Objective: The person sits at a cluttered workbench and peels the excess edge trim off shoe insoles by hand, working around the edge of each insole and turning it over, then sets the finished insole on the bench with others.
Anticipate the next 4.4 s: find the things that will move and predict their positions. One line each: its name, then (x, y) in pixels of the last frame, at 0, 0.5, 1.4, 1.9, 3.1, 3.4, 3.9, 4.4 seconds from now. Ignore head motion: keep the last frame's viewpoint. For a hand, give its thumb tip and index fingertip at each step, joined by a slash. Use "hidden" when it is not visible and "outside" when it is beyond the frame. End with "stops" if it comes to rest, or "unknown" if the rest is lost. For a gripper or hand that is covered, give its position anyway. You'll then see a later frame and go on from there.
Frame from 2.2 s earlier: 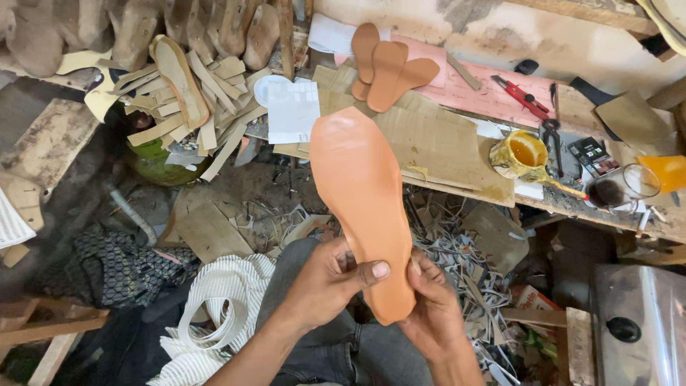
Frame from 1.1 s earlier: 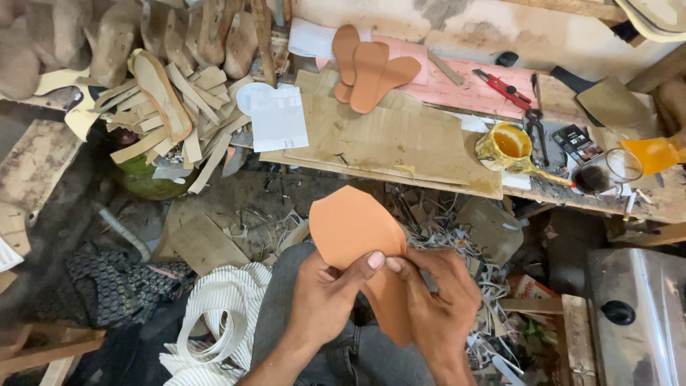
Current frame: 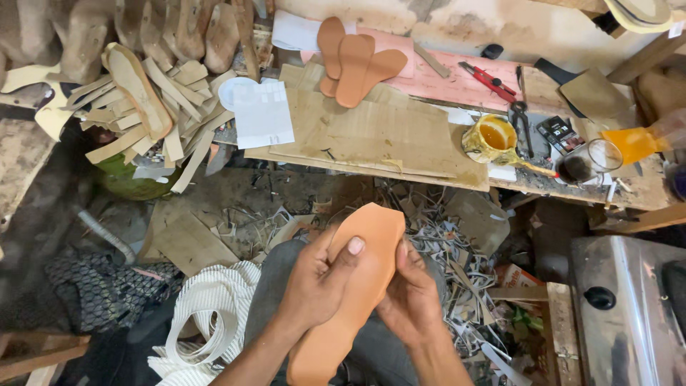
tan leather-covered insole: (347, 298) (339, 315) (297, 206) (307, 205) (358, 253) (365, 270) (348, 284) (344, 230)
left hand: (358, 241)/(368, 224) (350, 259)/(362, 252) (329, 228)/(339, 217) (340, 239)/(348, 228) (364, 246)/(365, 232) (367, 283)/(365, 268) (349, 293)/(358, 274) (336, 237)/(349, 230)
right hand: (403, 247)/(386, 233) (392, 244)/(384, 241) (410, 252)/(394, 233) (399, 243)/(393, 238) (383, 261)/(364, 247) (435, 251)/(420, 224) (438, 246)/(411, 220) (365, 268)/(377, 225)

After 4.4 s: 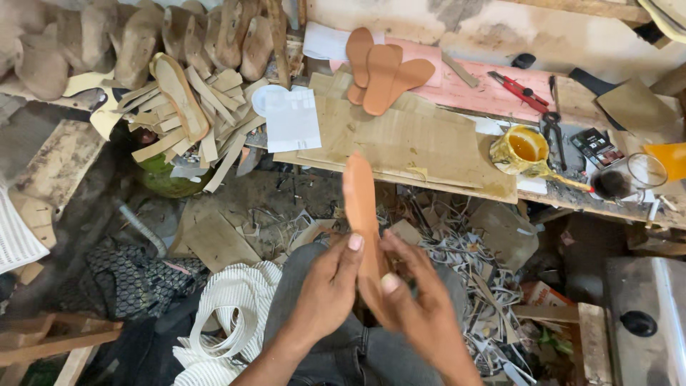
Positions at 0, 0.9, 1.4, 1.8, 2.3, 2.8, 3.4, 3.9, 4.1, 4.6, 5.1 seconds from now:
tan leather-covered insole: (366, 236) (375, 277) (374, 298) (369, 289) (361, 281) (345, 267) (337, 258) (324, 250) (327, 239) (411, 278) (397, 280)
left hand: (358, 242)/(371, 236) (364, 217)/(386, 211) (393, 251)/(414, 245) (368, 233)/(390, 225) (350, 213)/(370, 206) (324, 201)/(343, 189) (291, 185)/(309, 170) (271, 194)/(286, 172) (273, 204)/(301, 174) (383, 248)/(396, 230) (367, 243)/(378, 236)
right hand: (385, 274)/(399, 232) (391, 305)/(381, 285) (402, 267)/(388, 266) (389, 275)/(369, 273) (389, 277)/(366, 281) (390, 283)/(365, 293) (407, 293)/(374, 295) (402, 279)/(378, 293) (408, 269)/(398, 271) (441, 242)/(454, 201) (400, 284)/(420, 245)

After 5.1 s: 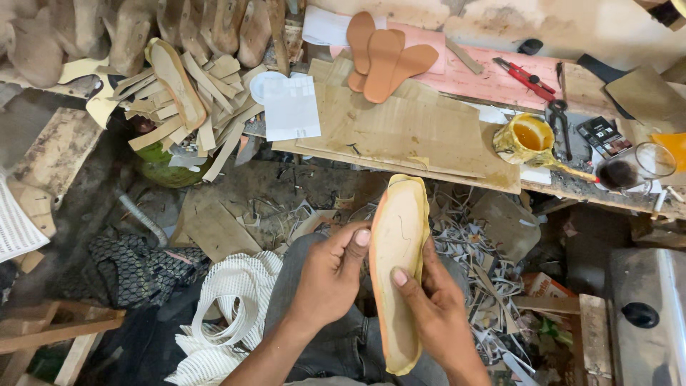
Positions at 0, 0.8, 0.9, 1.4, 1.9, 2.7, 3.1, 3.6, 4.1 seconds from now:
tan leather-covered insole: (397, 270) (382, 291) (379, 291) (378, 280) (378, 256) (356, 232) (376, 258) (385, 253) (384, 256)
left hand: (366, 234)/(378, 227) (387, 231)/(397, 227) (384, 228)/(399, 224) (369, 210)/(387, 203) (374, 203)/(382, 189) (355, 199)/(369, 179) (376, 219)/(394, 182) (421, 272)/(416, 222) (419, 283)/(412, 226)
right hand: (399, 274)/(421, 235) (417, 246)/(391, 256) (420, 261)/(393, 256) (404, 263)/(375, 261) (395, 263)/(378, 270) (387, 285)/(367, 288) (401, 289)/(394, 260) (437, 271)/(438, 258) (444, 262)/(423, 251)

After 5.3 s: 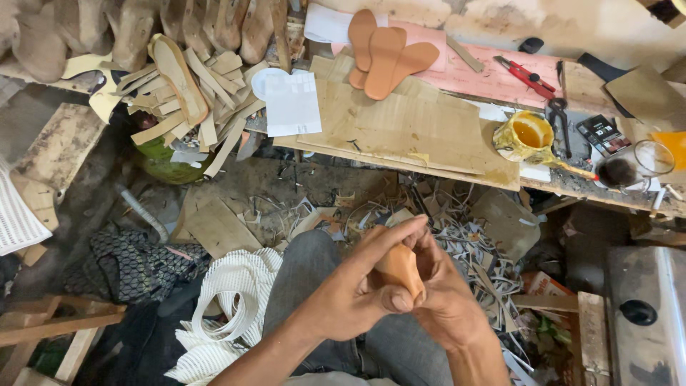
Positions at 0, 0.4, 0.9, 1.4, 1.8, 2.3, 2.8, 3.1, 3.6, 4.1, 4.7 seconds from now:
tan leather-covered insole: (397, 268) (382, 256) (378, 253) (379, 261) (377, 260) (385, 279) (360, 299) (353, 305) (352, 303) (374, 286) (390, 306)
left hand: (400, 303)/(413, 224) (391, 265)/(393, 207) (402, 278)/(399, 203) (411, 297)/(410, 210) (411, 298)/(409, 210) (400, 274)/(411, 245) (387, 248)/(395, 238) (388, 274)/(401, 251) (386, 276)/(398, 257) (394, 258)/(402, 240) (410, 254)/(411, 227)
right hand: (409, 292)/(396, 238) (414, 281)/(418, 269) (415, 280)/(420, 265) (413, 282)/(414, 265) (411, 273)/(410, 269) (427, 251)/(436, 240) (413, 276)/(423, 246) (448, 258)/(423, 253) (413, 277)/(404, 285) (426, 262)/(413, 276) (445, 234)/(422, 244)

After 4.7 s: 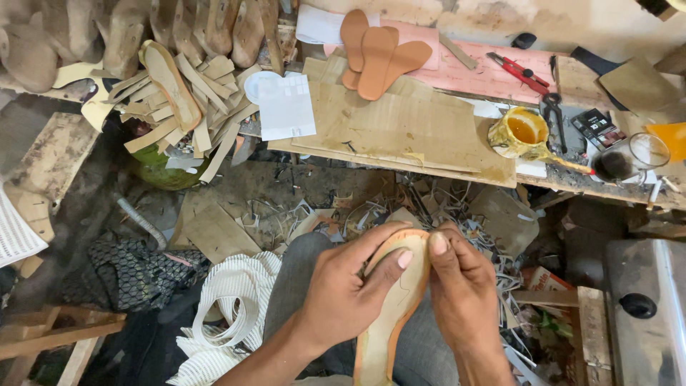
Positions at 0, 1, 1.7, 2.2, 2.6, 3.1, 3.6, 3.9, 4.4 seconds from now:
tan leather-covered insole: (388, 309) (366, 222) (387, 287) (392, 288) (400, 290) (402, 280) (387, 286) (384, 271) (396, 246)
left hand: (406, 257)/(407, 229) (317, 196)/(368, 176) (368, 215)/(363, 189) (363, 212)/(365, 200) (366, 221)/(373, 213) (345, 205)/(392, 187) (357, 216)/(378, 197) (365, 221)/(377, 172) (394, 255)/(399, 198)
right hand: (441, 235)/(419, 245) (410, 279)/(404, 252) (409, 299)/(407, 258) (408, 297)/(410, 258) (421, 302)/(418, 263) (418, 286)/(420, 247) (398, 288)/(401, 252) (396, 275)/(398, 240) (415, 269)/(418, 255)

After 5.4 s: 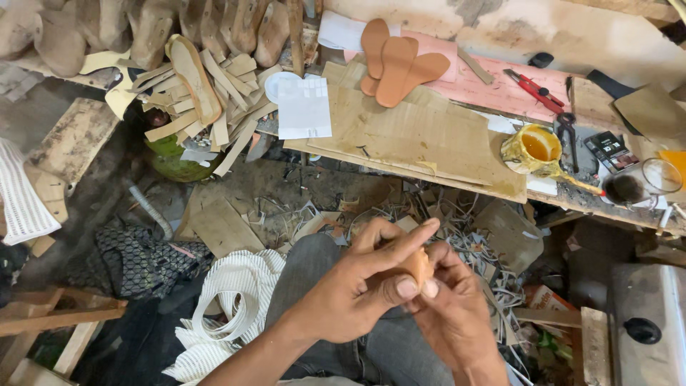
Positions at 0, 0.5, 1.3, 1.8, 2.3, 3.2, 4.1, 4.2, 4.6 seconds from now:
tan leather-covered insole: (413, 265) (413, 265) (399, 263) (391, 250) (384, 269) (395, 277) (425, 290) (431, 276) (428, 192)
left hand: (417, 286)/(432, 227) (420, 286)/(434, 230) (413, 295)/(434, 238) (405, 266)/(412, 216) (395, 272)/(397, 258) (410, 282)/(419, 241) (441, 263)/(448, 222) (429, 256)/(441, 237) (435, 285)/(453, 271)
right hand: (429, 280)/(425, 261) (436, 280)/(434, 272) (433, 285)/(431, 272) (439, 265)/(444, 241) (418, 282)/(422, 266) (424, 275)/(415, 286) (464, 243)/(447, 244) (460, 251)/(460, 246) (481, 250)/(441, 233)

